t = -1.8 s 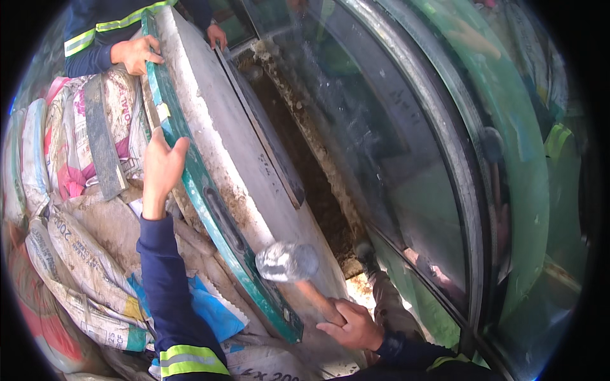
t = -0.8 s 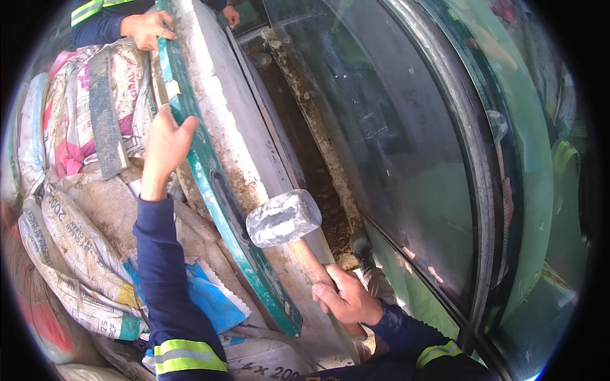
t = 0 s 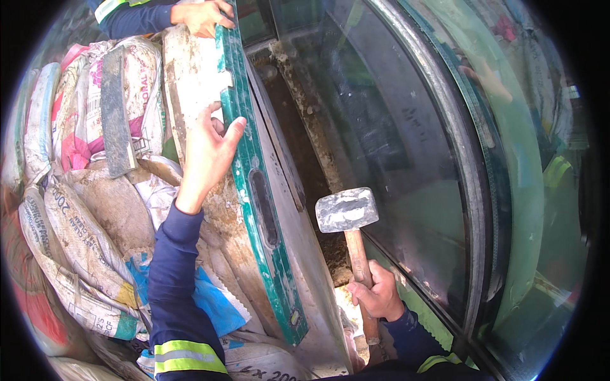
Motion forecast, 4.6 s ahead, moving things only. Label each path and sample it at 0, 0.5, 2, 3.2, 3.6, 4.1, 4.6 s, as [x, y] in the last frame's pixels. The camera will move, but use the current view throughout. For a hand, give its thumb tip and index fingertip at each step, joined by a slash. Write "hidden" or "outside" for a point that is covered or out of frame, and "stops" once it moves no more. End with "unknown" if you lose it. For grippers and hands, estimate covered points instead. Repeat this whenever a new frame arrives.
green spirit level: [233, 88] [279, 96] [264, 103] [258, 100] stops
rubber mallet with wooden handle: [351, 229] [365, 240] [261, 271] stops
left hand: [242, 122]/[217, 107] [225, 137]/[203, 106] [217, 137]/[199, 114] [224, 147]/[203, 117] [223, 149]/[203, 118] [223, 150]/[205, 118] [223, 160]/[205, 125]
right hand: [348, 285]/[358, 282] [356, 304]/[371, 293] [305, 209]/[312, 200] [301, 207]/[307, 213] [301, 208]/[308, 213] [298, 207]/[304, 215] [303, 218]/[308, 223]

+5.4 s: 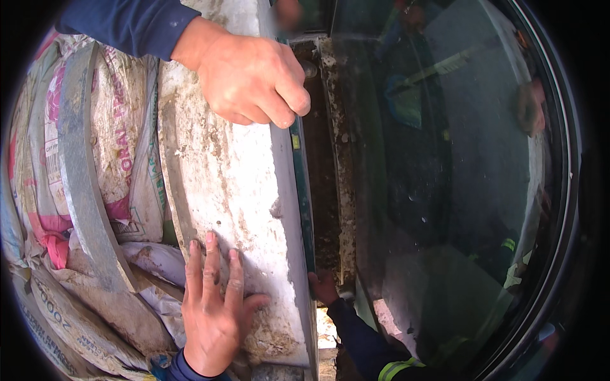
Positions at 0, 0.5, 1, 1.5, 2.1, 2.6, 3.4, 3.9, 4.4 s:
green spirit level: [297, 144] [299, 144] [300, 136] [305, 138] [318, 208] [326, 231] [167, 225] [195, 249] [236, 269]
rubber mallet with wooden handle: [280, 374] [280, 374] [280, 374] [280, 374] [280, 374] [280, 374] [289, 380] [336, 278] [323, 271]
left hand: [257, 301]/[233, 253] [255, 301]/[233, 257] [256, 282]/[235, 246] [261, 269]/[237, 234] [266, 259]/[241, 229] [292, 306]/[268, 247] [205, 287]/[169, 210] [228, 277]/[181, 214] [259, 277]/[210, 244]
right hand: [308, 274]/[310, 271] [309, 274]/[309, 275] [312, 266]/[309, 268] [323, 296]/[329, 293] outside/[331, 376] outside outside [337, 291]/[335, 294] [325, 286]/[328, 286]

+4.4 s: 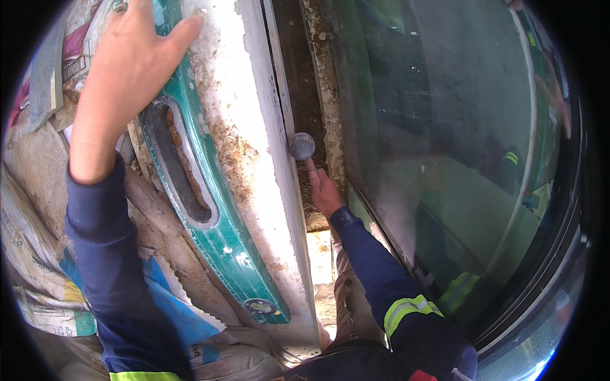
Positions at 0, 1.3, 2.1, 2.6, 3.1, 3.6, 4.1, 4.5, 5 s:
green spirit level: [168, 13] hidden [163, 6] outside outside outside outside outside outside
rubber mallet with wooden handle: [306, 155] [311, 129] [318, 43] [331, 27] [330, 47] [292, 52] [335, 44] [309, 63] [317, 93]
right hand: [310, 174]/[314, 178] [314, 146]/[316, 146] [322, 69]/[317, 82] [330, 50]/[327, 65] [327, 68]/[327, 82] [301, 78]/[310, 86] [333, 75]/[335, 86] [310, 90]/[316, 96] [324, 118]/[324, 125]

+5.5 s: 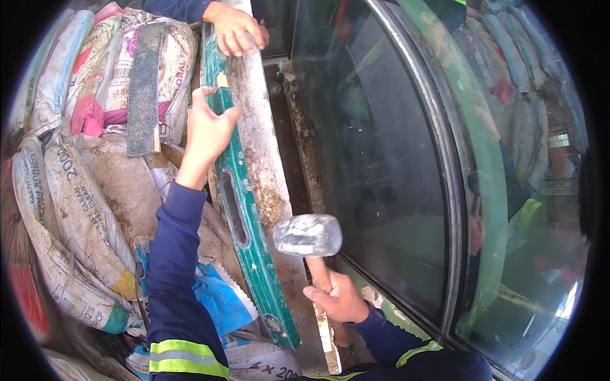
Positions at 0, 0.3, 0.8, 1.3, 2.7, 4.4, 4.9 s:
green spirit level: [217, 82] [218, 80] [261, 70] [305, 108] [273, 146] [272, 146] [270, 142]
rubber mallet with wooden handle: [312, 251] [282, 262] [268, 278] stops
left hand: [234, 112]/[213, 91] [227, 106]/[213, 87] [255, 105]/[248, 90] [270, 126]/[263, 110] [244, 135]/[235, 115] unknown
right hand: [306, 291]/[308, 285] [283, 303]/[288, 311] [299, 288]/[298, 257] [330, 254]/[338, 208] [289, 232]/[293, 224] [288, 231]/[292, 225] [286, 220]/[289, 218]

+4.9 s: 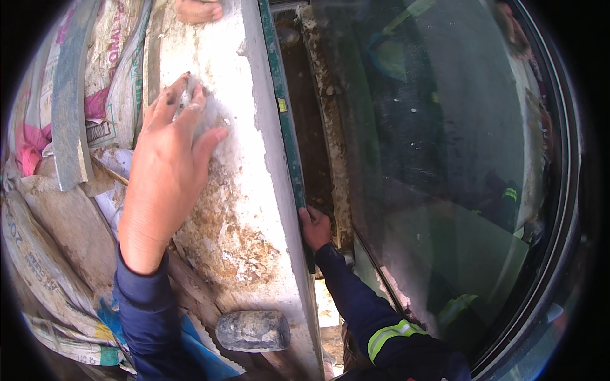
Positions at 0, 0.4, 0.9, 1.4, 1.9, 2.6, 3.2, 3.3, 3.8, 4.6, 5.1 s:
green spirit level: [283, 107] [280, 86] [279, 90] [279, 114] [281, 93] stops
left hand: [210, 131]/[196, 96] [208, 135]/[198, 97] [207, 133]/[197, 97] [198, 138]/[192, 98] [202, 135]/[199, 94] [207, 139]/[201, 94] [203, 140]/[200, 95] [201, 142]/[199, 96] [202, 144]/[201, 97] [201, 148]/[198, 100] [217, 136]/[203, 99]
right hand: [300, 209]/[305, 204] [293, 186]/[303, 177] [277, 108]/[287, 94] [278, 120]/[285, 111] [281, 102]/[285, 96] [305, 92]/[303, 94] [293, 148]/[297, 138] [292, 148]/[296, 138] [292, 148]/[296, 141] [291, 148]/[295, 144] [292, 160]/[306, 148]

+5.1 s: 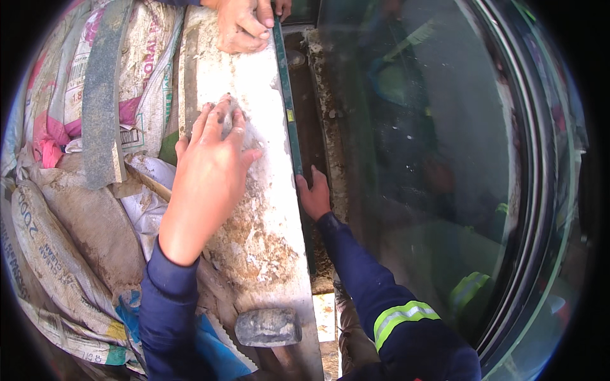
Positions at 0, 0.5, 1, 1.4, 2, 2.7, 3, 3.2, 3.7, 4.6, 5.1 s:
green spirit level: [291, 116] [291, 113] [309, 143] [341, 154] [338, 193] [130, 156] [158, 152] [173, 155] [194, 165] [206, 167] [203, 167]
rubber mallet with wooden handle: [272, 338] [272, 338] [272, 338] [272, 338] [272, 338] [272, 338] [279, 337] [306, 322] [328, 104] [298, 16] [336, 15]
left hand: [246, 153]/[235, 120] [245, 141]/[234, 114] [230, 137]/[220, 109] [231, 137]/[225, 108] [227, 100]/[237, 93] [109, 104]/[115, 67] [148, 108]/[139, 78] [175, 113]/[136, 71] [206, 132]/[155, 90] [215, 144]/[174, 91] [215, 143]/[172, 91]
right hand: [298, 178]/[311, 168] [305, 242]/[313, 238] [320, 292]/[330, 280] [335, 315]/[348, 299] [348, 344]/[355, 327] [293, 369]/[305, 346] [304, 370]/[310, 349] [335, 357]/[342, 334] [335, 182]/[349, 155] [303, 71]/[317, 50] [329, 72]/[340, 78]

